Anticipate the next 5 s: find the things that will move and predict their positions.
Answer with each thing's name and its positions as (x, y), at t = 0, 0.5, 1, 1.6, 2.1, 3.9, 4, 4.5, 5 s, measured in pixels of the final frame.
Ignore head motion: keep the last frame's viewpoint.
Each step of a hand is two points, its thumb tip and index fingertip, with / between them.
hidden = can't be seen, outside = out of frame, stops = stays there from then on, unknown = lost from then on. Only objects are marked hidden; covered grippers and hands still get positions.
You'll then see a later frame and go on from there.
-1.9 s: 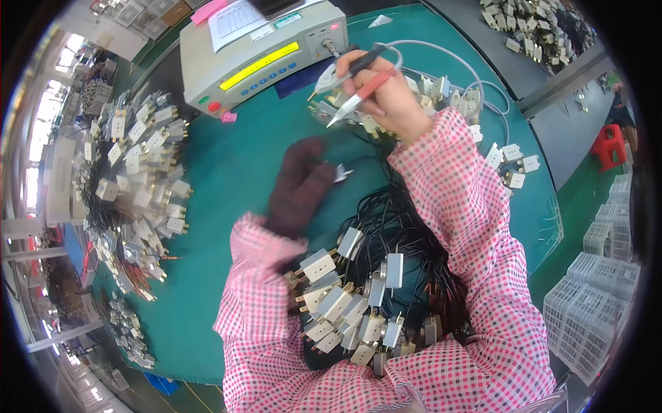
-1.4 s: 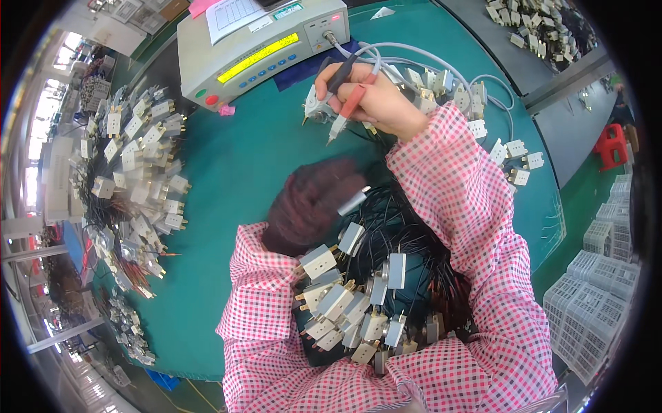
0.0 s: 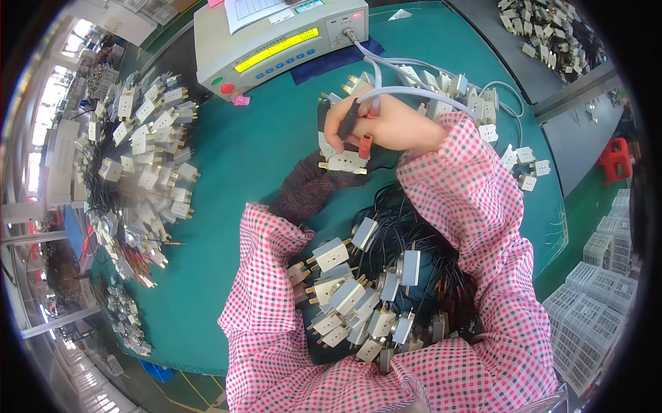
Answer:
red and black test clip probes: (350, 132) (388, 69) (370, 74) (364, 100) (348, 117) (318, 126) (319, 123) (306, 131) (394, 51)
white thermostat with black wire: (344, 163) (374, 219) (342, 196) stops
white thermostat with black wire: hidden (339, 106) (331, 103) (339, 147) (340, 150) (325, 251) (325, 251) (325, 251) hidden
white thermostat with black wire: hidden hidden hidden hidden hidden (296, 150) (297, 150) (288, 158) (277, 230)
left hand: (329, 114)/(330, 134) (334, 240)/(351, 249) (342, 107)/(322, 98) (331, 159)/(336, 125) (335, 159)/(338, 131) (300, 150)/(314, 121) (292, 153)/(308, 124) (279, 129)/(298, 110) (283, 160)/(306, 158)
right hand: (345, 133)/(349, 139) (390, 64)/(377, 58) (372, 70)/(359, 64) (366, 99)/(352, 104) (357, 120)/(341, 126) (323, 121)/(315, 131) (323, 121)/(317, 131) (309, 133)/(296, 140) (395, 54)/(389, 39)

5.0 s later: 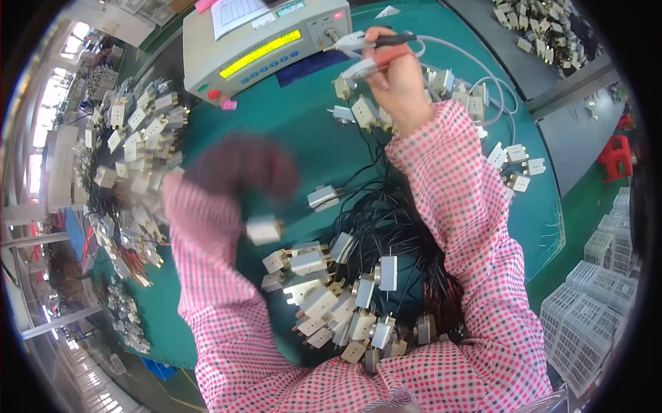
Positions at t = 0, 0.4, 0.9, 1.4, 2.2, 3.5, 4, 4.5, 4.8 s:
red and black test clip probes: (372, 54) (367, 60) (300, 131) (307, 139) (323, 101) (315, 134) (315, 140) (332, 116) (383, 50)
white thermostat with black wire: (264, 231) (286, 232) (286, 232) (286, 232) hidden hidden hidden hidden hidden
white thermostat with black wire: (344, 87) (309, 93) (287, 154) (298, 163) (284, 227) (272, 236) stops
white thermostat with black wire: hidden hidden hidden hidden hidden (308, 162) (309, 161) (329, 220) (304, 223)
left hand: (262, 167)/(285, 164) (295, 83)/(302, 64) (291, 157)/(290, 133) (301, 170)/(300, 143) (286, 234)/(305, 208) (310, 167)/(315, 143) (315, 164)/(319, 141) (298, 213)/(321, 202) (337, 97)/(341, 100)
right hand: (375, 56)/(366, 43) (373, 57)/(361, 43) (306, 129)/(287, 133) (312, 134)/(303, 145) (329, 102)/(312, 101) (326, 131)/(309, 139) (321, 138)/(310, 146) (334, 116)/(317, 117) (385, 49)/(379, 33)

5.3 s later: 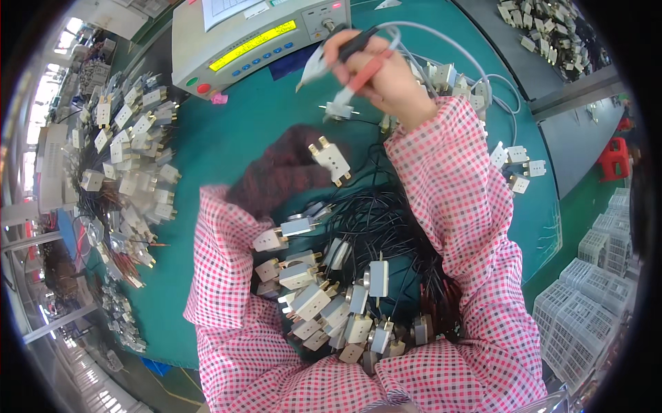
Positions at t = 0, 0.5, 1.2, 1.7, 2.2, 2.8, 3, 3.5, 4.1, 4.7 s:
red and black test clip probes: (350, 68) (328, 135) (325, 142) (321, 149) (368, 51) (365, 55) (355, 64) (348, 98) (331, 106) (333, 101)
white thermostat with black wire: (330, 161) (317, 175) (310, 178) (319, 178) (323, 197) (330, 224) stops
white thermostat with black wire: (337, 109) (337, 109) (337, 109) (337, 109) (337, 109) (339, 159) (323, 144) stops
left hand: (325, 172)/(331, 133) (324, 193)/(323, 154) (317, 173)/(305, 156) (295, 160)/(288, 159) (301, 297)/(337, 286) (355, 169)/(342, 142) (334, 166)/(331, 142) (321, 120)/(321, 105) (320, 87)/(324, 77) (316, 75)/(321, 70)
right hand: (353, 60)/(334, 53) (331, 139)/(318, 148) (334, 140)/(336, 145) (326, 150)/(332, 157) (374, 55)/(365, 44) (368, 48)/(355, 33) (355, 61)/(340, 52) (342, 95)/(324, 97) (343, 107)/(321, 111) (345, 102)/(324, 110)

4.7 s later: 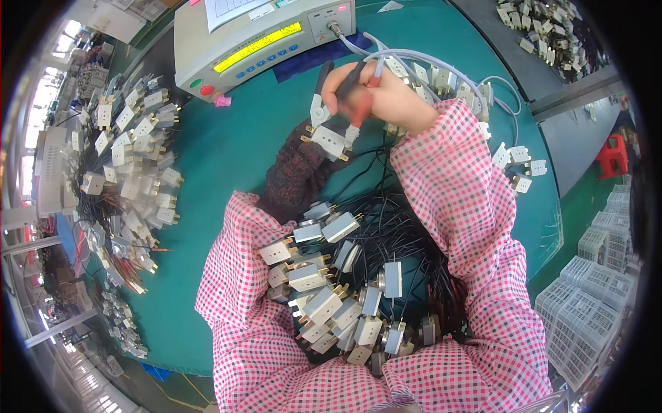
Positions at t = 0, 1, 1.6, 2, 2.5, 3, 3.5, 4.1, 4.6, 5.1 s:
red and black test clip probes: (342, 103) (375, 68) (404, 41) (371, 59) (354, 90) (338, 123) (336, 130) (383, 62) (383, 51) (345, 86)
white thermostat with black wire: (340, 227) (340, 254) (345, 254) stops
white thermostat with black wire: (329, 141) (352, 213) (341, 186) (341, 186) (341, 186) (341, 186) (341, 186) hidden hidden hidden
white thermostat with black wire: hidden hidden (384, 136) (354, 151) (331, 154) (330, 156) (329, 158) (328, 207) stops
white thermostat with black wire: hidden hidden (389, 159) (389, 159) (389, 159) (389, 159) (389, 159) (389, 159) (387, 167) (347, 158)
left hand: (323, 77)/(327, 72) (318, 214)/(329, 221) (378, 119)/(383, 97) (351, 158)/(356, 131) (324, 137)/(318, 109) (325, 115)/(326, 93) (297, 122)/(305, 97) (329, 135)/(338, 150) (366, 170)/(373, 155) (336, 183)/(325, 138)
right hand: (354, 103)/(334, 111) (380, 67)/(366, 57) (405, 40)/(398, 21) (374, 55)/(354, 53) (356, 90)/(340, 93) (335, 120)/(342, 129) (338, 126)/(344, 133) (385, 51)/(370, 41) (386, 49)/(367, 39) (349, 83)/(330, 84)

